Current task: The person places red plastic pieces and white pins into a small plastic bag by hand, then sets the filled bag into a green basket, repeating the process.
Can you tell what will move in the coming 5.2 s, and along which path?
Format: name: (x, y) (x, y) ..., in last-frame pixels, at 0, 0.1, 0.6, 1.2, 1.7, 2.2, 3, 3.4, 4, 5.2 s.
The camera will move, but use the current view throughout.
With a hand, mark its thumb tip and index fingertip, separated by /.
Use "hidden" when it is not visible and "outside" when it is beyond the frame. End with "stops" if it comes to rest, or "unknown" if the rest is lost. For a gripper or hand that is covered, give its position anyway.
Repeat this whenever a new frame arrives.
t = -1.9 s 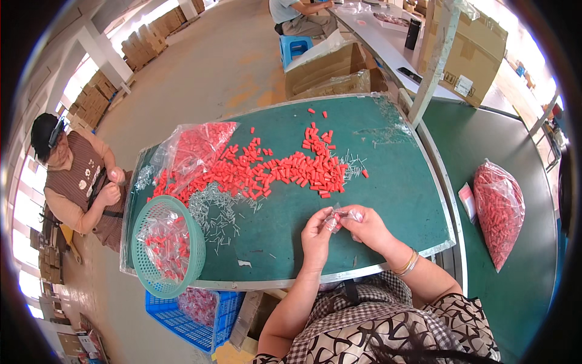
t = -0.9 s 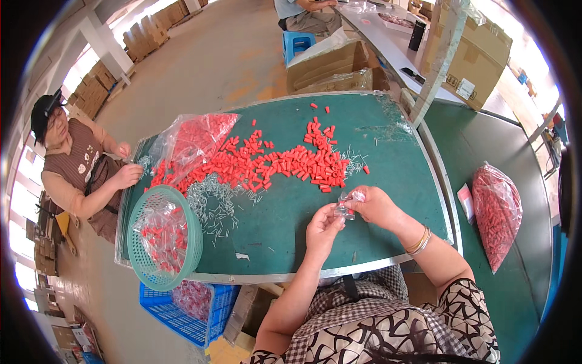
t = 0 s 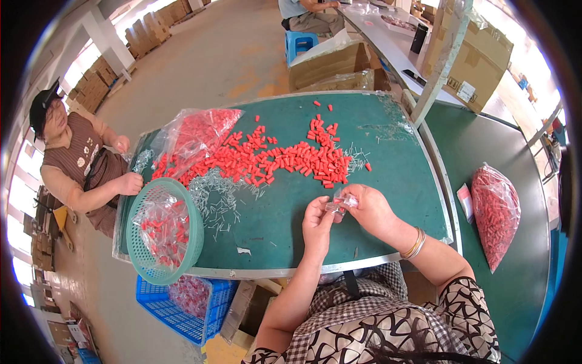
bundle of small clear bags: (350, 201) (351, 199) (363, 187) (360, 203) (356, 199) (352, 204) (354, 209) (358, 202) (358, 205) (354, 208)
small clear zip bag: (336, 209) (339, 205) (344, 195) (333, 189) (330, 203) (331, 205) (336, 217) (332, 210) (298, 219) hidden
left hand: (332, 209)/(330, 201) (330, 209)/(327, 200) (325, 208)/(323, 202) (320, 186)/(320, 187) (323, 190)/(323, 186) (325, 202)/(323, 197) (331, 211)/(328, 210) (320, 214)/(318, 213) (281, 217)/(282, 215) (319, 208)/(319, 209)
right hand: (344, 204)/(344, 200) (348, 200)/(347, 194) (349, 188)/(348, 191) (346, 203)/(341, 199) (341, 203)/(340, 205) (340, 206)/(338, 206) (342, 209)/(341, 211) (345, 205)/(346, 208) (350, 196)/(344, 203) (345, 209)/(334, 204)

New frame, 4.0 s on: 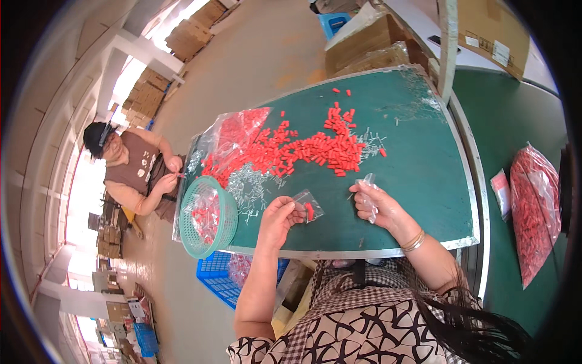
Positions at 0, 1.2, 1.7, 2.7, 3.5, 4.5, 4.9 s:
bundle of small clear bags: (368, 193) (366, 197) (365, 200) (362, 203) stops
small clear zip bag: hidden (336, 190) (345, 208) (342, 208) (339, 212) (345, 198) (351, 193)
left hand: (291, 204)/(293, 203) (331, 196)/(333, 197) (337, 213)/(335, 213) (339, 204)/(340, 202) (335, 205)/(336, 204) (342, 206)/(343, 204) (342, 200)/(341, 201)
right hand: (360, 184)/(354, 192) (354, 198)/(346, 192) (349, 203)/(349, 203) (348, 204)/(350, 203) (348, 203)/(348, 207) (350, 206)/(352, 207) (353, 203)/(356, 204)

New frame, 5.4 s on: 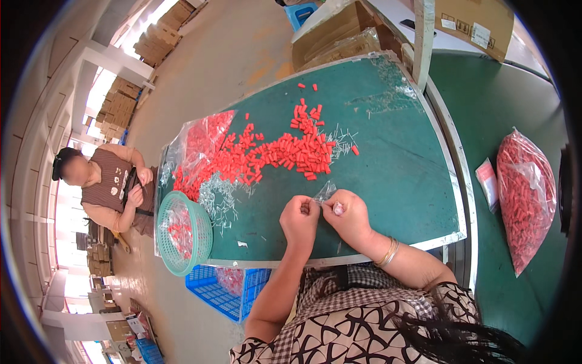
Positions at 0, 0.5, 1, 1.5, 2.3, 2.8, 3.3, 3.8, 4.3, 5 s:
bundle of small clear bags: (338, 209) (333, 216) (329, 222) (330, 223) (336, 213) (341, 204) (340, 203) (342, 202) (341, 203) (341, 207)
small clear zip bag: (325, 194) (317, 211) (318, 219) (319, 222) (320, 214) (325, 204) (326, 203) (328, 201) (326, 203) (325, 208)
pinch of red plastic pieces: hidden (310, 177) (310, 177) (310, 177) (309, 178) (308, 179) (326, 206) (331, 202) (328, 204) (324, 209)
left hand: (312, 201)/(312, 202) (311, 206)/(303, 191) (316, 215)/(306, 188) (317, 220)/(308, 187) (306, 186)/(305, 178) (308, 183)/(306, 179) (305, 195)/(304, 185) (306, 180)/(303, 178) (290, 201)/(289, 198) (246, 193)/(240, 187)
right hand: (324, 207)/(330, 209) (320, 222)/(320, 199) (314, 233)/(308, 209) (317, 237)/(311, 214) (318, 231)/(318, 209) (321, 220)/(322, 197) (321, 219)/(323, 197) (322, 217)/(325, 194) (321, 218)/(325, 195) (322, 222)/(323, 201)

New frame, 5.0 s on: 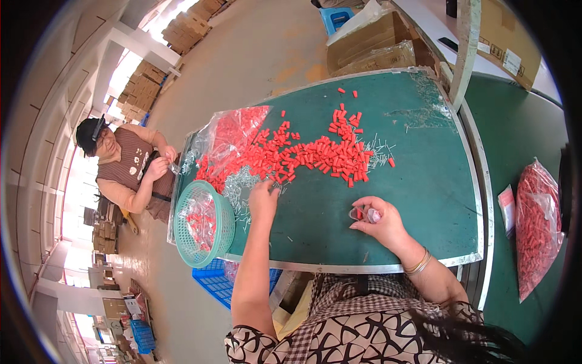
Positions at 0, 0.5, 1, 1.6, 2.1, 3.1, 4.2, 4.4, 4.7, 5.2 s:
small clear zip bag: (357, 215) (357, 215) (356, 215) (354, 216) (356, 215) (338, 210) (345, 217) stops
pinch of red plastic pieces: (359, 216) (359, 215) (358, 216) (358, 217) (351, 217) (340, 217) hidden hidden (350, 221) (351, 224)
pinch of white pins: hidden (277, 189) (280, 193) (350, 214) hidden hidden hidden hidden hidden hidden
left hand: (274, 190)/(269, 183) (276, 189)/(275, 188) (278, 194)/(280, 191) (347, 217)/(349, 210) (353, 223)/(351, 212) (330, 207)/(327, 198) (344, 215)/(343, 212) (345, 216)/(344, 213) (339, 216)/(337, 214) (337, 213)/(337, 211)
right hand: (353, 228)/(356, 207) (352, 228)/(356, 207) (352, 227)/(355, 208) (351, 228)/(354, 208) (351, 224)/(355, 205) (359, 210)/(360, 206) (354, 216)/(355, 213) (355, 217)/(355, 215) (357, 215)/(356, 216) (360, 208)/(359, 211)

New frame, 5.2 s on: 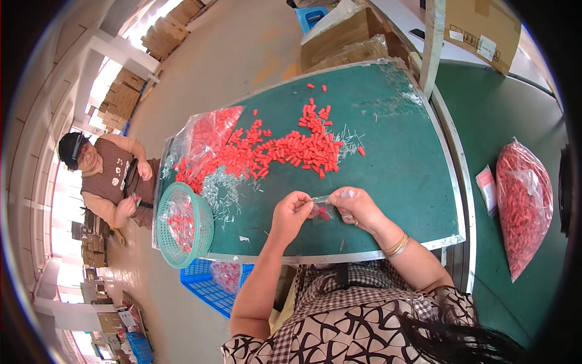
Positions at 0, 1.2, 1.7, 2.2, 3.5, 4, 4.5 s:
bundle of small clear bags: (347, 197) (343, 200) (342, 199) (341, 203) (354, 199) (364, 185) (342, 195)
small clear zip bag: hidden hidden hidden (320, 194) (347, 205) (334, 198) (316, 190)
left hand: (310, 205)/(310, 203) (336, 214)/(333, 207) (327, 203)/(322, 191) (308, 196)/(308, 196) (350, 220)/(348, 221) (319, 198)/(317, 199) (304, 195)/(303, 196)
right hand: (332, 198)/(332, 201) (339, 192)/(336, 179) (339, 193)/(336, 181) (331, 202)/(327, 191) (347, 193)/(344, 183) (354, 181)/(355, 171) (327, 198)/(326, 192)

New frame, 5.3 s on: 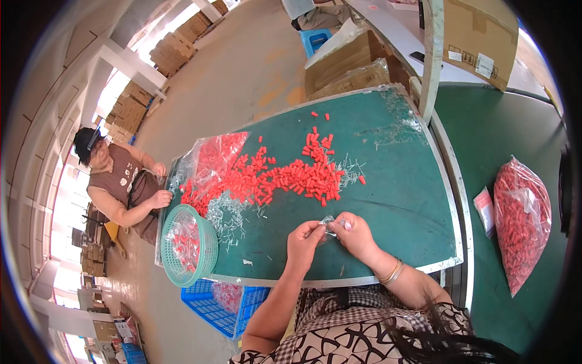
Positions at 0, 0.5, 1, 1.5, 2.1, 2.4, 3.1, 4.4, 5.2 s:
bundle of small clear bags: (346, 225) (349, 225) (348, 227) (350, 227) (346, 231) (348, 228) (346, 233) (340, 239) (338, 239)
small clear zip bag: (327, 227) (323, 229) (325, 232) (322, 222) (329, 217) (328, 220) (334, 223) (327, 239) (326, 238)
left hand: (321, 227)/(324, 225) (317, 227)/(318, 224) (319, 227)/(321, 225) (318, 226)/(314, 220) (325, 233)/(323, 229) (319, 229)/(317, 228) (326, 226)/(323, 218) (315, 239)/(311, 217) (270, 201)/(268, 198)
right hand: (329, 225)/(333, 228) (330, 224)/(331, 231) (331, 229)/(330, 233) (333, 231)/(337, 232) (333, 233)/(335, 232) (335, 228)/(340, 229) (336, 235)/(338, 225) (325, 254)/(322, 231) (322, 252)/(323, 229)

